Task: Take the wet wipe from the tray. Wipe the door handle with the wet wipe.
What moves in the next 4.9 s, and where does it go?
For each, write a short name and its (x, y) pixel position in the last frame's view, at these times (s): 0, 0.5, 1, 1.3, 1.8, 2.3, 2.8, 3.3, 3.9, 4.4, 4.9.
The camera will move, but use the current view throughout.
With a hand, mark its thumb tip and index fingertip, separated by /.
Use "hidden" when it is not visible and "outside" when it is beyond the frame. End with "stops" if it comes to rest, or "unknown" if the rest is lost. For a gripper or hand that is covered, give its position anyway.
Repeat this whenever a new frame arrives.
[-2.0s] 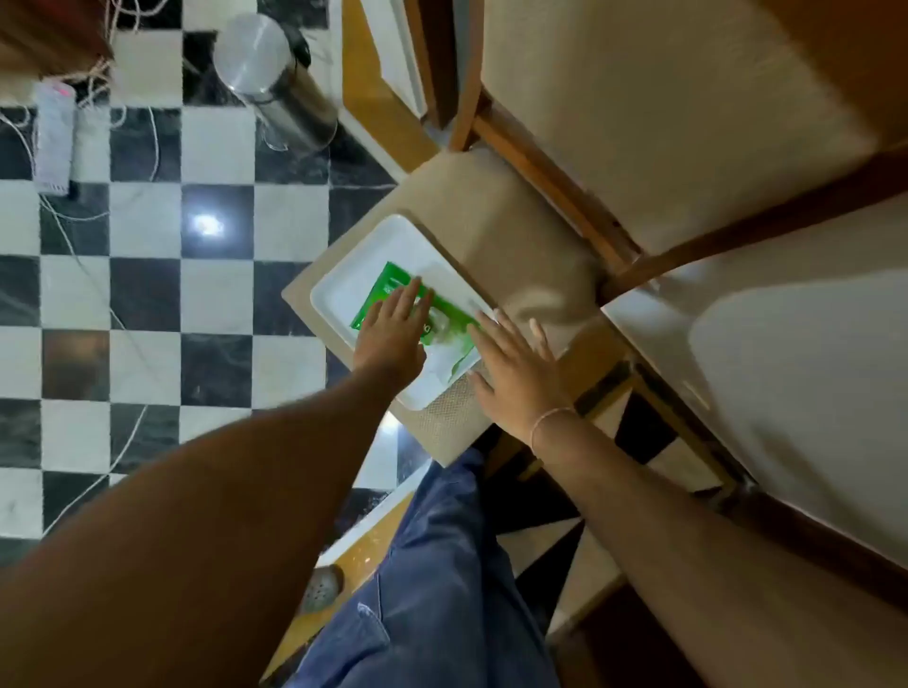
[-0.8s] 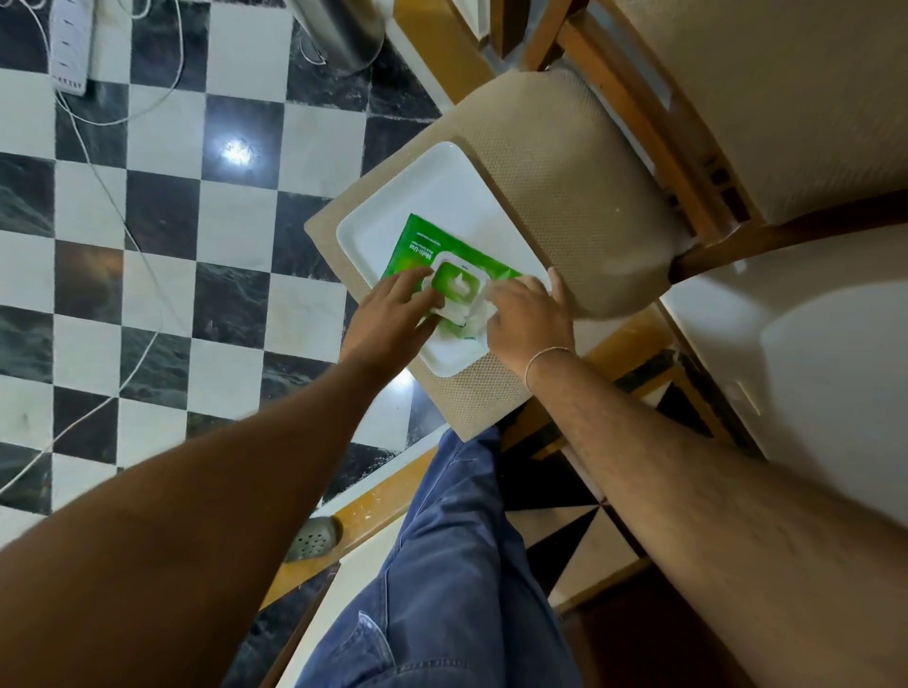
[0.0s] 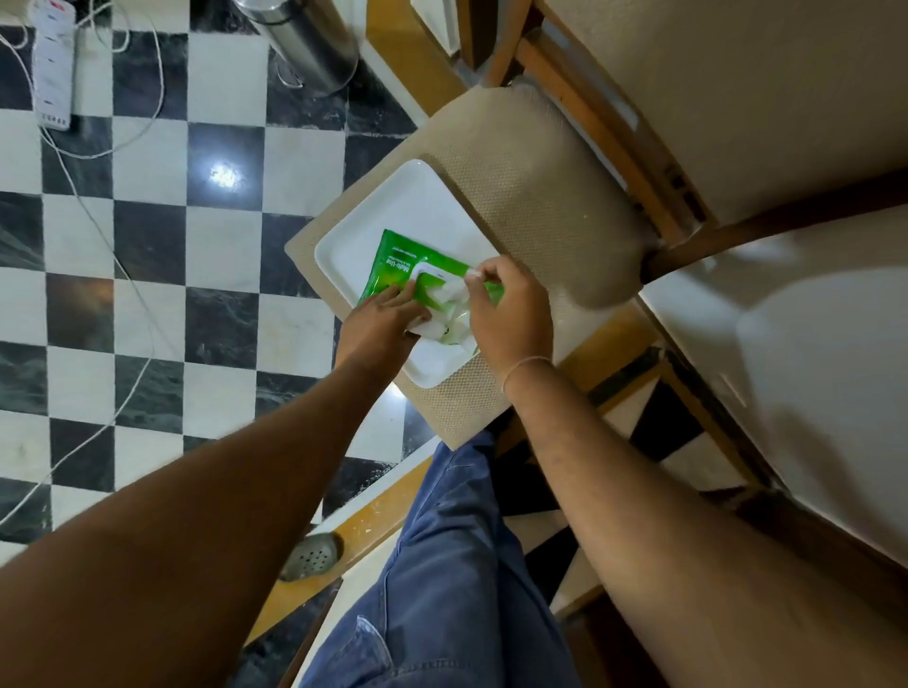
white wet wipe: (454, 289) (657, 283) hidden hidden hidden hidden hidden hidden hidden outside hidden
green wet wipe packet: (430, 287) (439, 303) (467, 338) stops
left hand: (423, 334)/(428, 315) (457, 365)/(462, 297) unknown
right hand: (475, 278)/(476, 284) (704, 323)/(692, 320) unknown

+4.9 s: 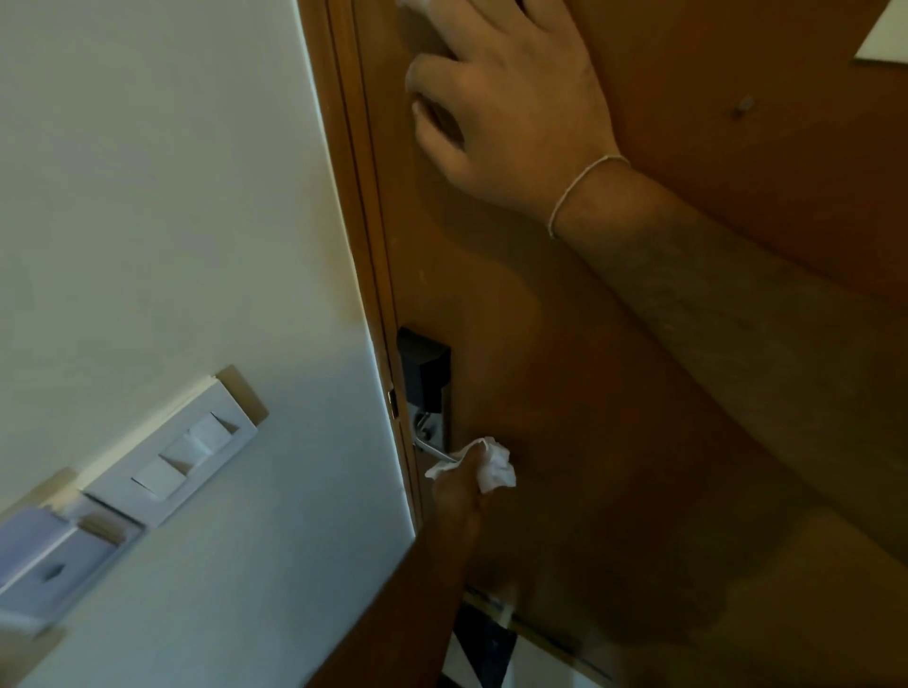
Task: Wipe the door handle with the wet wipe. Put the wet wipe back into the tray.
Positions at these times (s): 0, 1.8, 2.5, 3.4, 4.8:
white wet wipe: (482, 464) (487, 510) (378, 370) outside outside
left hand: (496, 454)/(492, 455) (481, 491)/(477, 497) (379, 355)/(380, 359) outside outside
right hand: (414, 83)/(425, 59) (416, 98)/(411, 52) (424, 161)/(405, 142) outside outside

